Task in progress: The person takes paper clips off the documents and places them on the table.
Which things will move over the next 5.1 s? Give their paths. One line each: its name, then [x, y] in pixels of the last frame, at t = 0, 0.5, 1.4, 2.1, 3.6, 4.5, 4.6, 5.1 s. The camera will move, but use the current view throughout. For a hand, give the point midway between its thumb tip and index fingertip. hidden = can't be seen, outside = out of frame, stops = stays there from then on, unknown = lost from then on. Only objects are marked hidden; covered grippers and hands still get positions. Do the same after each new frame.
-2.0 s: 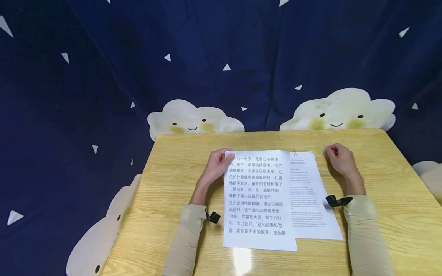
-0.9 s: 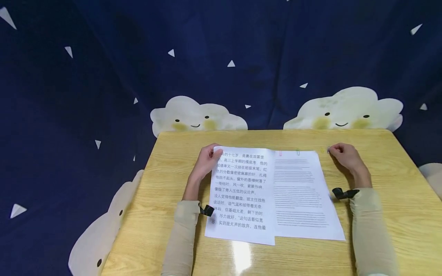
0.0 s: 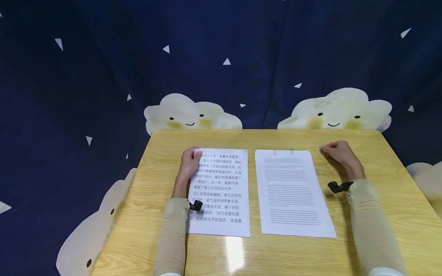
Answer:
document with small print: [291, 191] [291, 191] [291, 191] [291, 191] [287, 196] stops
left hand: [205, 151] [201, 149] [239, 145] [266, 151] [258, 155] stops
right hand: [324, 150] [324, 149] [324, 148] [329, 148] [306, 139] [288, 154] stops

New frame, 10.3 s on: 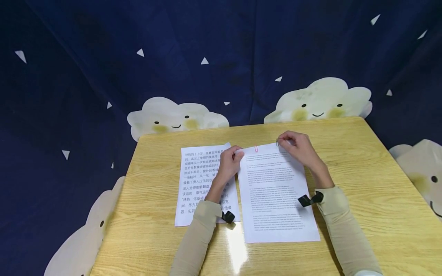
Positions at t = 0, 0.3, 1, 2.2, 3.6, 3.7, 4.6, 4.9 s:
green paper clip: [278, 143] [279, 142] [280, 141] [284, 140] [293, 138] [294, 138] [300, 141] [301, 142]
right hand: [281, 140] [282, 139] [283, 139] [287, 138] [296, 136] [297, 136] [303, 139] [304, 141]

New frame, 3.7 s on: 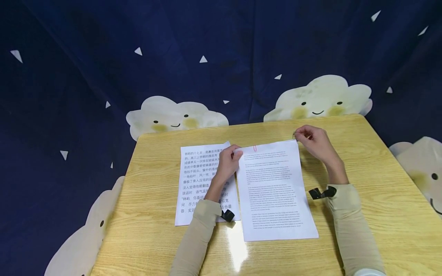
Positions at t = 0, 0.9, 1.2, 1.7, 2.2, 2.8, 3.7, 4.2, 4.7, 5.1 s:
green paper clip: [294, 136] [299, 139] [301, 140] [304, 143] [304, 147] [305, 148] [304, 149] [303, 149] [304, 149] hidden
right hand: [296, 134] [303, 137] [304, 139] [305, 143] [307, 146] [308, 148] [309, 148] [307, 149] [310, 144] [305, 139]

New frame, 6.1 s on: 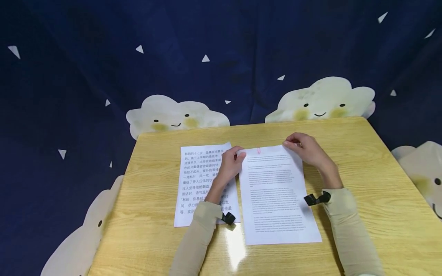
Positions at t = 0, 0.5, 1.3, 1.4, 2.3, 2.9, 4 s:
right hand: [286, 143] [277, 147] [268, 148] stops

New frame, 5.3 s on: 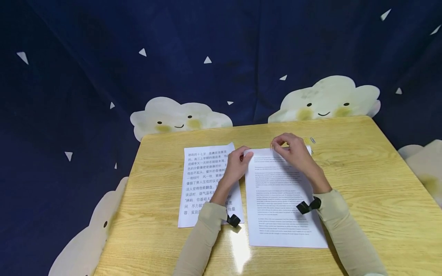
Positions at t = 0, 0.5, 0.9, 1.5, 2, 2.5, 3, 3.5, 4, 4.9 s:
red paper clip: [271, 147] [272, 145] [275, 143] [284, 141] [292, 139] [299, 139] [304, 139] [310, 140] [312, 141] [317, 149]
left hand: [256, 152] [255, 152] [254, 151] [252, 151] [251, 151] [250, 151] [249, 151] stops
right hand: [274, 144] [275, 143] [279, 142] [287, 138] [295, 137] [302, 136] [308, 137] [314, 138] [316, 139] [319, 146]

